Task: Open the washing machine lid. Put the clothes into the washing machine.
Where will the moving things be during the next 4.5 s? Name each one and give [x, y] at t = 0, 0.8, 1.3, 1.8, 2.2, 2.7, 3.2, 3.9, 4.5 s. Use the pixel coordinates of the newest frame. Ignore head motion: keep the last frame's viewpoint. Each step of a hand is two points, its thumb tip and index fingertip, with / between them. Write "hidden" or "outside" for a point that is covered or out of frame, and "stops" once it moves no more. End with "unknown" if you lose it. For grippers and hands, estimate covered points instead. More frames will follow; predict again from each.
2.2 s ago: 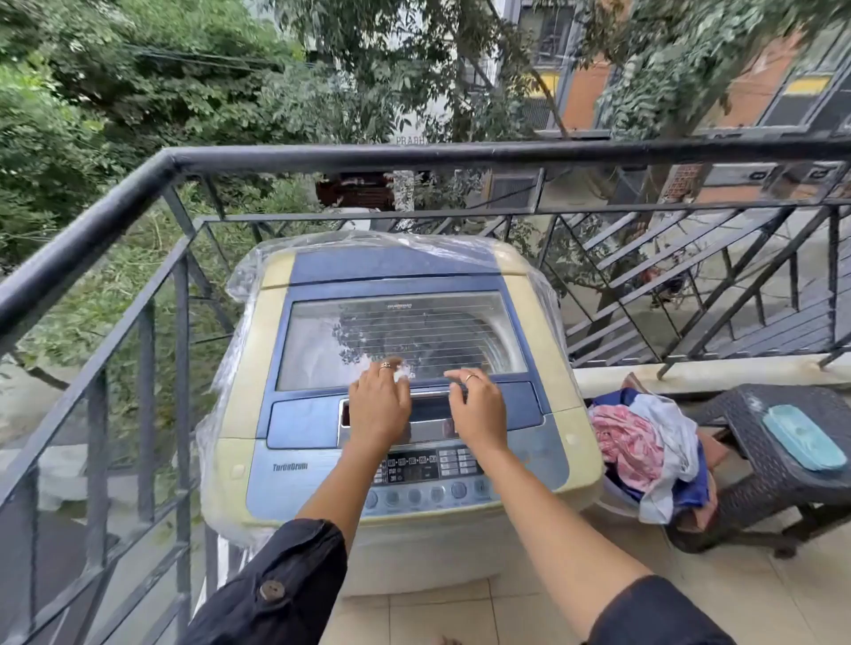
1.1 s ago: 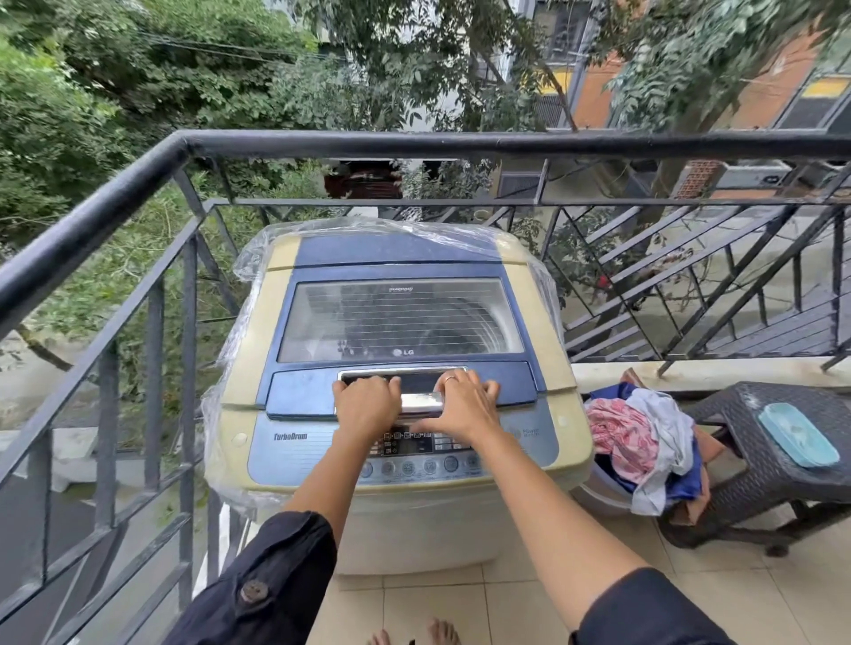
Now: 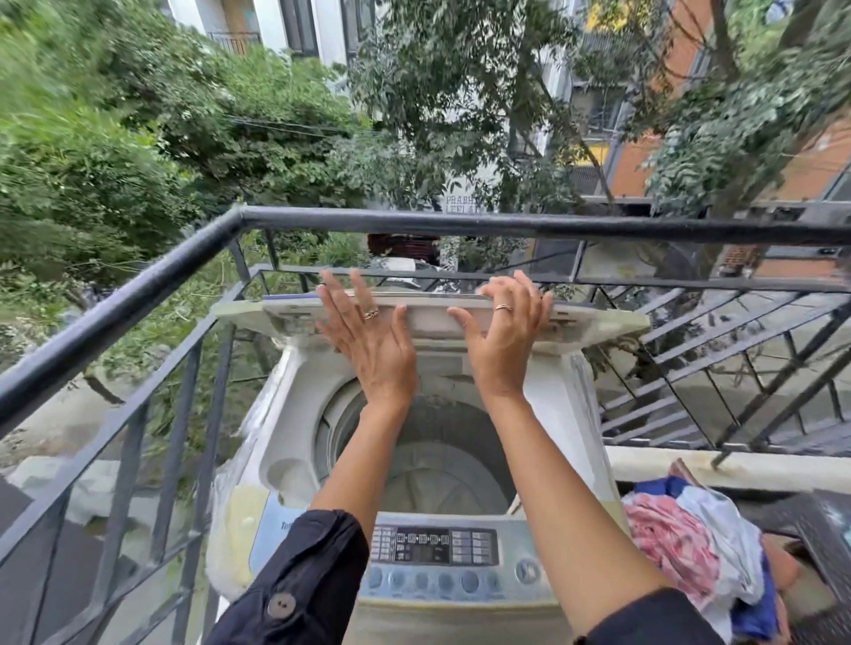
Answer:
washing machine lid with glass window: [432, 323] [436, 276] [437, 280] [439, 285] [434, 286] [412, 274] stops
left hand: [397, 298]/[348, 270] [385, 208]/[376, 185] [384, 204]/[376, 193] [388, 220]/[386, 218] [392, 236]/[377, 229] [442, 267]/[438, 263] [602, 332]/[596, 327] [726, 442]/[718, 437] [722, 508]/[691, 491]
right hand: [449, 301]/[482, 294] [487, 227]/[497, 186] [482, 225]/[492, 183] [475, 233]/[495, 188] [474, 238]/[497, 196] [523, 272]/[545, 235] [672, 349]/[683, 319] [790, 474]/[795, 452] [731, 535]/[755, 547]

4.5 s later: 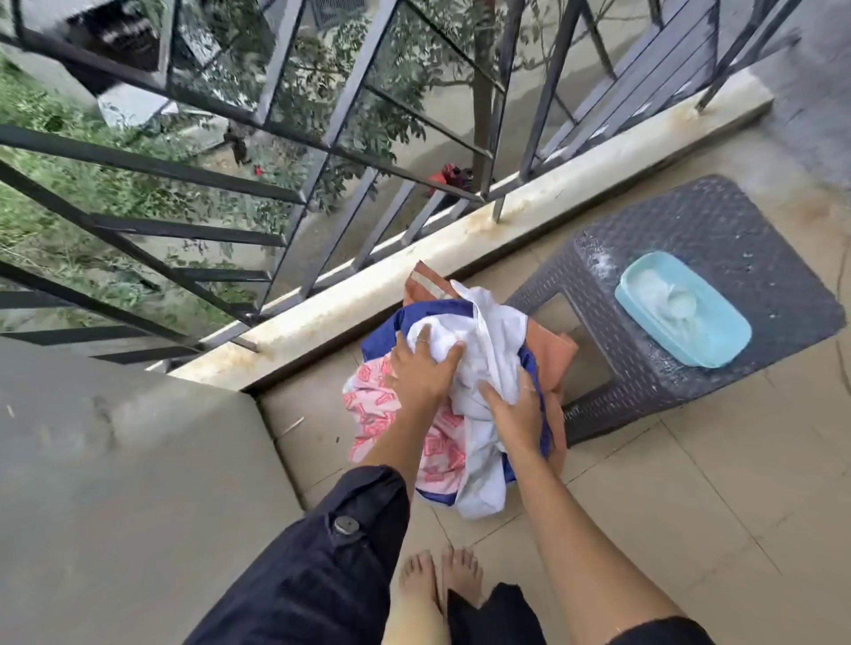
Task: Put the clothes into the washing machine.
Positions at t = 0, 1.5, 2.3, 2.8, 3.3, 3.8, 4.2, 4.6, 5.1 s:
white garment: [479, 372] [12, 249] hidden outside outside stops
pink patterned cloth: [399, 426] [399, 426] [399, 426] [399, 426] [399, 426] [399, 426] [399, 426] [399, 426] [431, 407]
left hand: [458, 342]/[424, 326] outside unknown

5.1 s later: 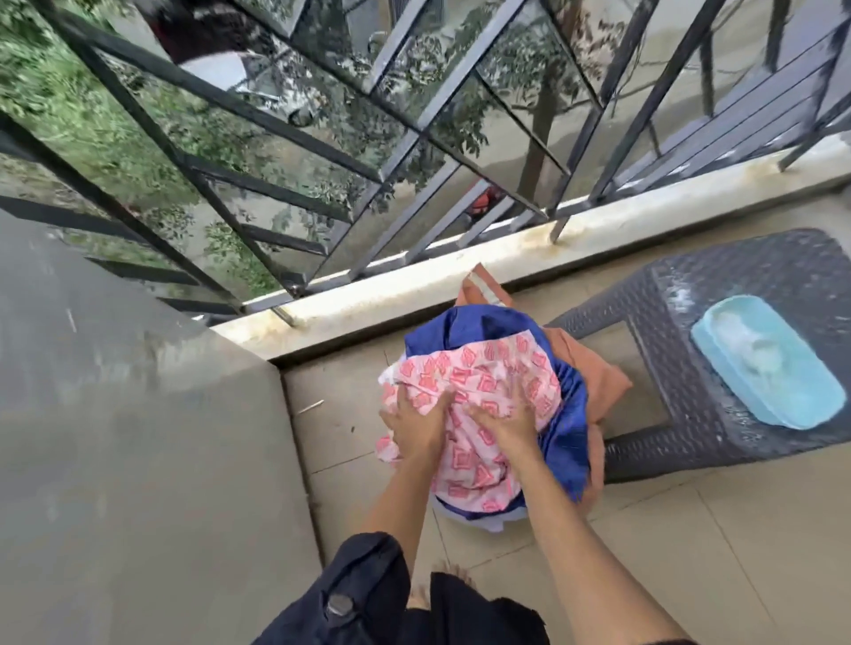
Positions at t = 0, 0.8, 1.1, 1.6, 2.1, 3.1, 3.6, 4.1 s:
pink patterned cloth: [468, 412] [476, 313] [271, 186] hidden outside outside stops
left hand: [450, 389]/[402, 384] [359, 217]/[376, 251] unknown
right hand: [464, 406]/[506, 375] [549, 191]/[537, 223] unknown

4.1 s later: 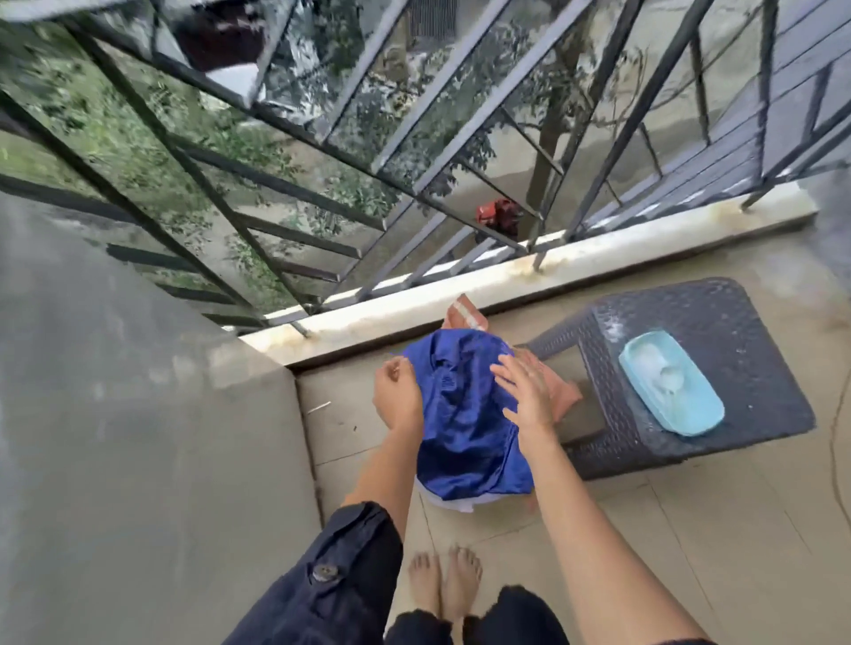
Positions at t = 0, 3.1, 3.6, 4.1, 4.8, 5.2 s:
dark blue cloth: [465, 415] hidden hidden outside outside outside

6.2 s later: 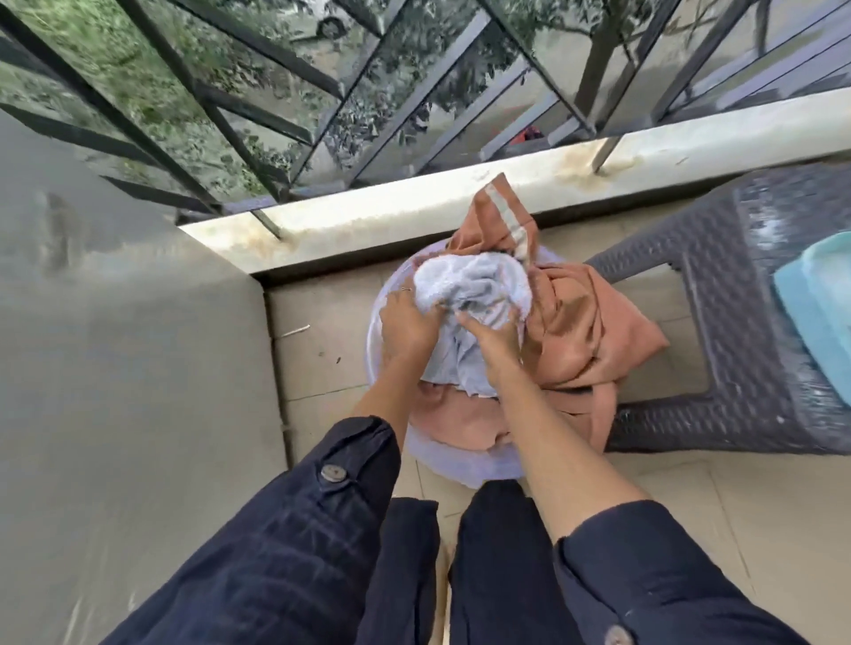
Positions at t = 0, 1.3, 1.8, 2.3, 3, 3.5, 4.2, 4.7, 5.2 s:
white towel: [468, 313] [455, 174] hidden hidden outside outside outside hidden hidden
salmon orange cloth: [565, 348] [565, 348] [565, 348] [565, 348] [565, 348] [565, 348] [565, 348] [565, 348] [500, 335]

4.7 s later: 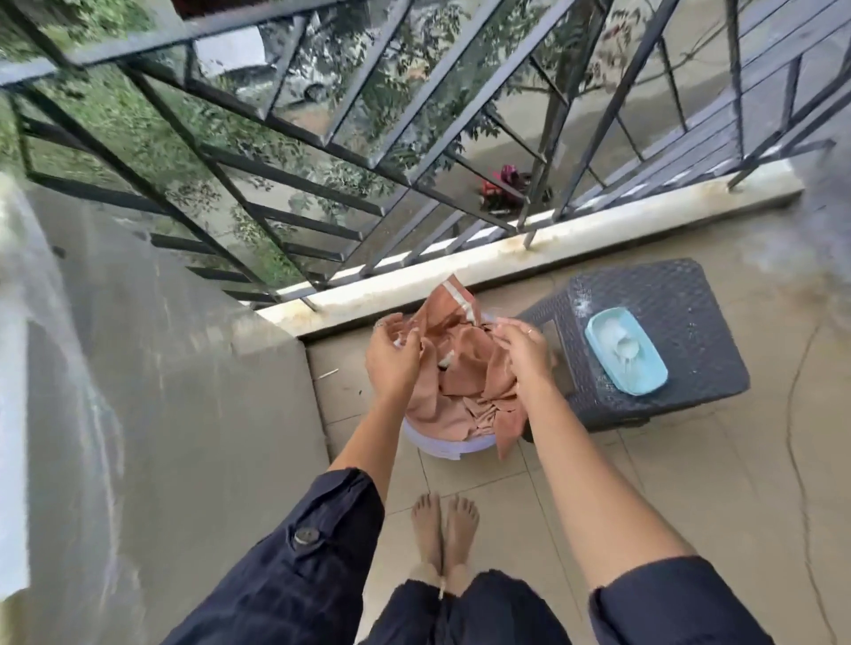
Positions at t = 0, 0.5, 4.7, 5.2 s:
salmon orange cloth: [461, 372] [463, 366] outside outside
left hand: [413, 329]/[402, 318] [421, 348]/[417, 347] outside outside
right hand: [494, 331]/[490, 323] [472, 355]/[493, 351] outside outside

